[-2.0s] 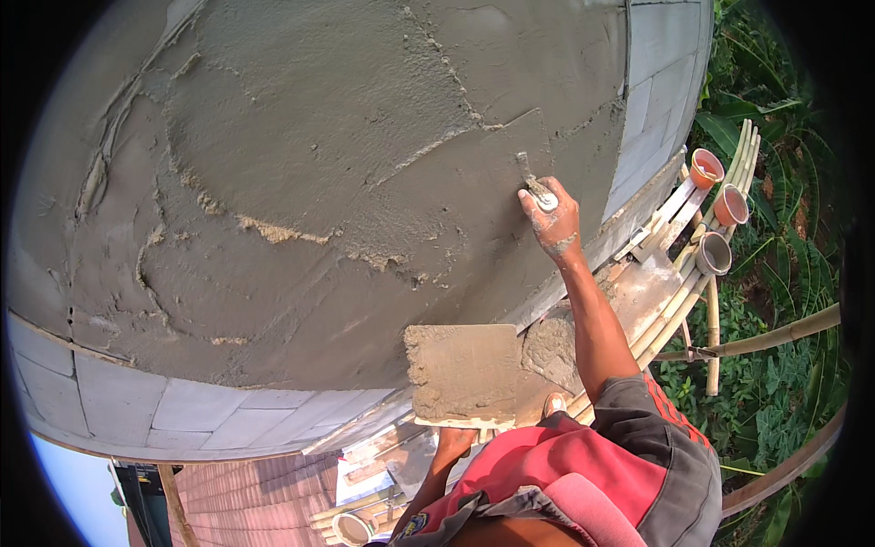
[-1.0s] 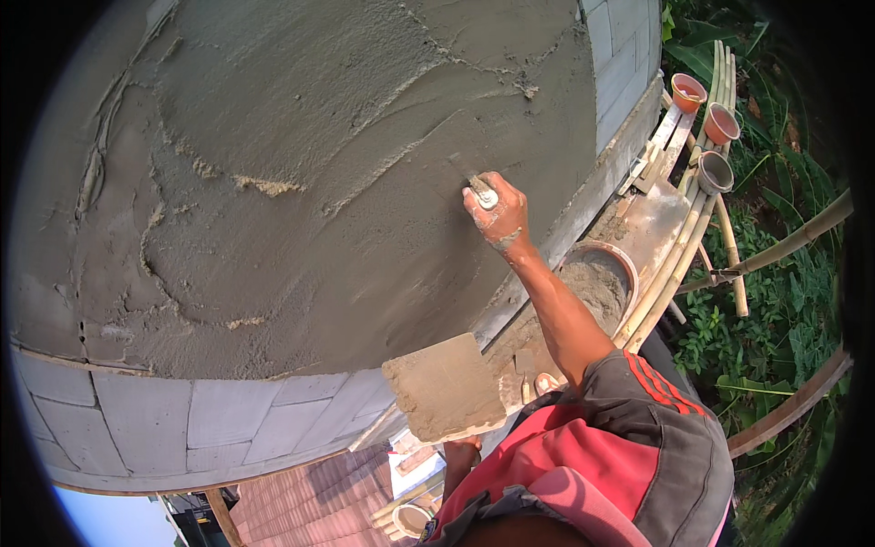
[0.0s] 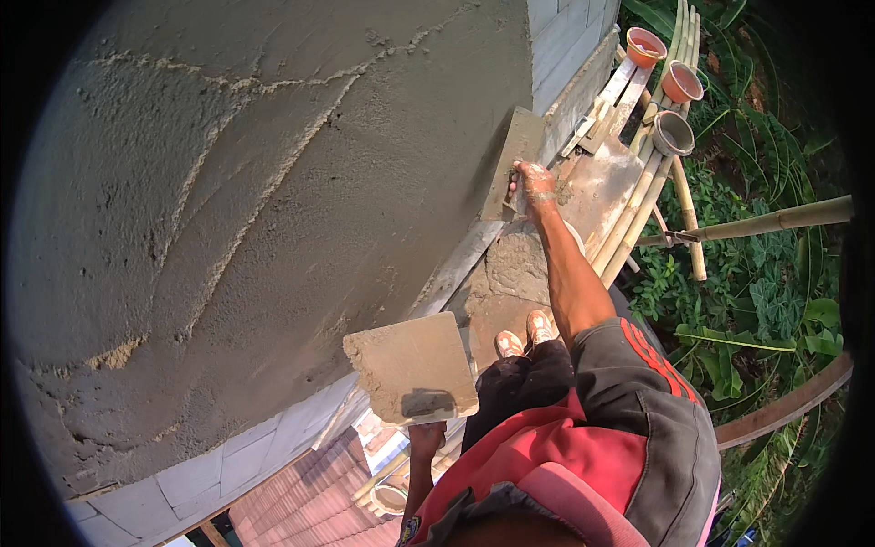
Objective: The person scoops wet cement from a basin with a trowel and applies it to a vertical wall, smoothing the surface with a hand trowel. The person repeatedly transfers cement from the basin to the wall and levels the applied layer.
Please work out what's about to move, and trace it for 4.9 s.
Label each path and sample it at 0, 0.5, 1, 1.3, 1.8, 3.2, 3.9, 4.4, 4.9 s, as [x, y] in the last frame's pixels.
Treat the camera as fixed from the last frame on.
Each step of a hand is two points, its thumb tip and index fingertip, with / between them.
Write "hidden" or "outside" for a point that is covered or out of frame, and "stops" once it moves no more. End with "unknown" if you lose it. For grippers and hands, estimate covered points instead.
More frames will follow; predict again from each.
steel plastering trowel: [515, 165] [576, 279] [554, 282] [555, 266] [553, 276] [266, 11] hidden [316, 158] [438, 77]
square mortar hawk board: [412, 369] [513, 291] [501, 306] [509, 302] [521, 294] [473, 226] [469, 229] [486, 262] [466, 283]
left hand: [442, 416]/[437, 411] [508, 316]/[500, 316] [496, 333]/[492, 329] [508, 325]/[503, 326] [521, 318]/[519, 313] [524, 317]/[521, 305] [511, 321]/[511, 306] [508, 329]/[508, 316] [497, 344]/[495, 333]
right hand: [516, 162]/[516, 167] [572, 281]/[579, 282] [550, 280]/[560, 280] [552, 279]/[557, 271] [553, 292]/[556, 285] [297, 64]/outside unknown

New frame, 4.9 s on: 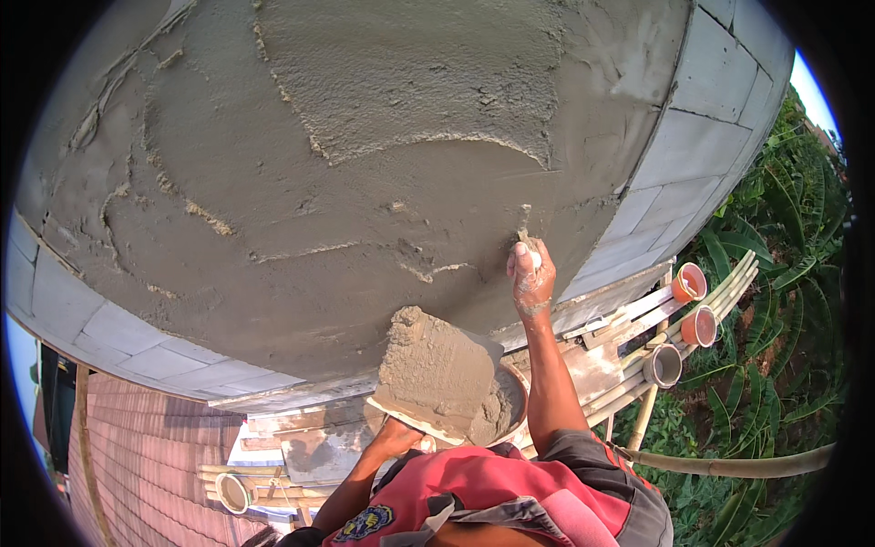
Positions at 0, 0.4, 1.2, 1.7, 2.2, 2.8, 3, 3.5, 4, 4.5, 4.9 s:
steel plastering trowel: [525, 232] [462, 245] [526, 244] [536, 381] [461, 425] [481, 414] [488, 432] [493, 407] [516, 426] [598, 326] [600, 205]
square mortar hawk board: [435, 375] [410, 401] [409, 406] [440, 420] [417, 424] [446, 409] [448, 408] [453, 411] [495, 408] [539, 318] [551, 330]
left hand: [426, 431]/[429, 423] [411, 447]/[414, 443] [409, 452]/[411, 450] [428, 451]/[422, 440] [404, 442]/[402, 437] [431, 427]/[428, 423] [429, 419]/[427, 412] [433, 422]/[434, 416] [478, 438]/[482, 433] [532, 362]/[531, 352] [557, 395]/[556, 394]
right hand: [521, 241]/[514, 249] [484, 251]/[463, 255] [514, 257]/[526, 253] [547, 377]/[536, 385] [453, 431]/[457, 434] [469, 419]/[480, 416] [473, 439]/[479, 442] [476, 412]/[489, 411] [504, 437]/[521, 434] [589, 340]/[608, 316] [596, 223]/[612, 217]

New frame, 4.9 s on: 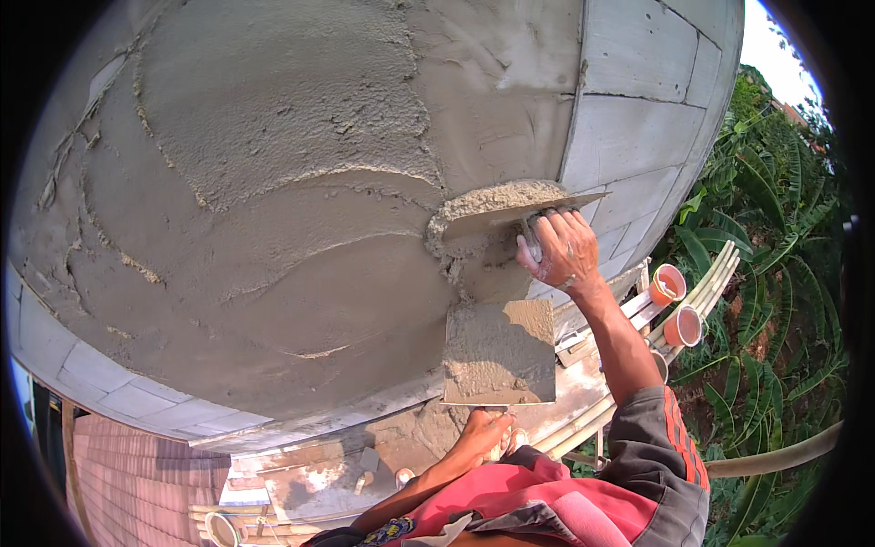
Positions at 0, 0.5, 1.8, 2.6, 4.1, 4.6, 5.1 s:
steel plastering trowel: [526, 215] [517, 118] [419, 236] [496, 100] [451, 454] [462, 435] [482, 444]
square mortar hawk board: [500, 353] [494, 346] [446, 399] [469, 399] [406, 450] [425, 442] [424, 439]
left hand: [514, 420]/[514, 419] [507, 409]/[505, 424] [450, 452]/[454, 445] [470, 449]/[469, 454] [395, 467]/[391, 465] [408, 461]/[407, 455] [407, 451]/[407, 445]
right hand: [524, 235]/[541, 225] [525, 143]/[548, 132] [408, 255]/[414, 258] [496, 139]/[525, 130] [444, 457]/[449, 460] [448, 440]/[461, 436] [470, 447]/[479, 448]

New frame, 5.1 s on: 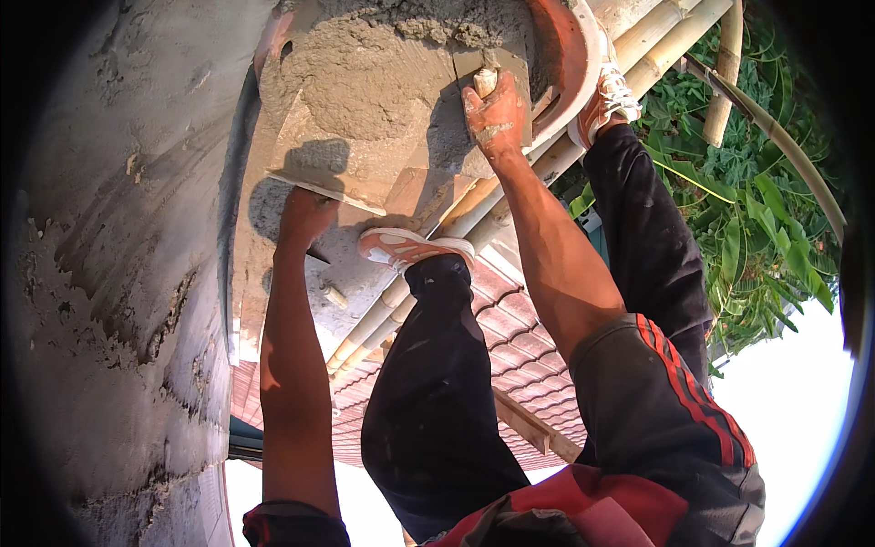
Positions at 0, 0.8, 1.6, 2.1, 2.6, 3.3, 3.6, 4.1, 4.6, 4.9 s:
steel plastering trowel: [489, 82] [738, 330] hidden hidden hidden hidden hidden hidden hidden hidden
square mortar hawk board: [349, 139] [468, 150] hidden hidden hidden hidden hidden hidden hidden hidden
left hand: [338, 198]/[328, 181] [483, 269]/[482, 239] unknown
right hand: [463, 103]/[487, 95] [683, 393]/[752, 333] unknown

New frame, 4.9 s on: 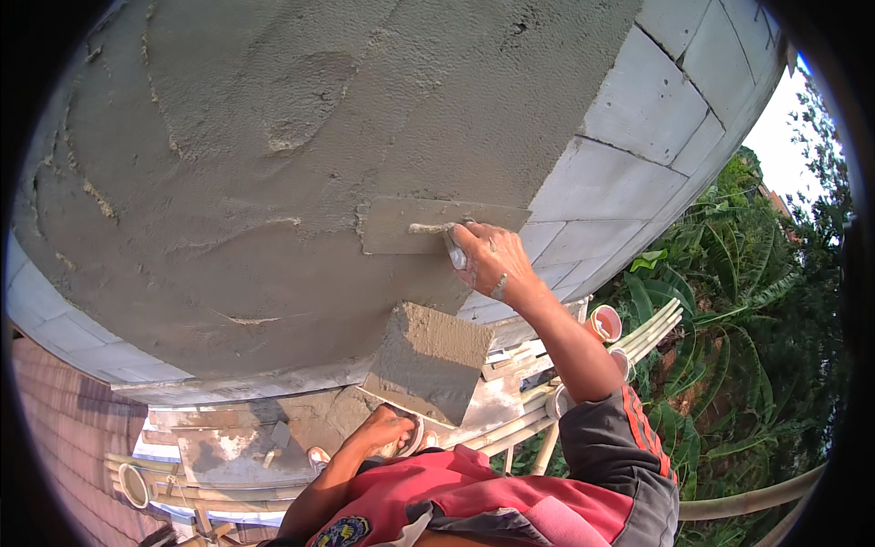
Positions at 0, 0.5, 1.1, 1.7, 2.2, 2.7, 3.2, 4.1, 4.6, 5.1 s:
steel plastering trowel: [443, 228] [567, 32] [612, 110] [611, 96] [518, 97] [645, 167] [431, 425] [385, 423] [392, 454] [358, 430]
square mortar hawk board: [428, 364] [434, 362] [418, 367] [392, 377] [385, 384] [365, 397] [357, 427] [328, 433] [323, 433] [292, 442]
left hand: [414, 427]/[418, 424] [424, 421]/[423, 423] [403, 428]/[403, 429] [388, 436]/[388, 438] [379, 440]/[379, 442] [357, 446]/[360, 443] [342, 455]/[332, 445] [312, 450]/[312, 443] [301, 449]/[306, 445] [275, 460]/[279, 456]
right hand: [466, 258]/[470, 239] [575, 72]/[592, 62] [609, 134]/[626, 139] [605, 127]/[626, 132] [537, 133]/[550, 111] [645, 162]/[643, 165] [422, 426]/[425, 431] [375, 425]/[384, 426] [378, 465]/[390, 461] [351, 436]/[358, 433]

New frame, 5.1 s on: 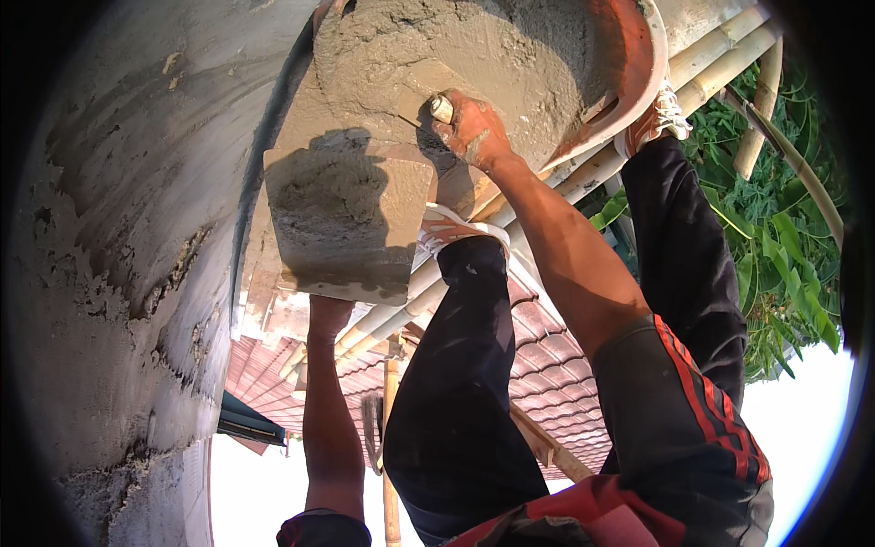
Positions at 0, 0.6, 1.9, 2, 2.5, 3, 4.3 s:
steel plastering trowel: [437, 101] [536, 78] hidden hidden hidden hidden hidden
square mortar hawk board: [347, 226] [398, 148] hidden hidden hidden hidden hidden
left hand: [355, 293]/[354, 278] [393, 225]/[392, 209] unknown
right hand: [434, 128]/[442, 103] [509, 122]/[543, 95] unknown

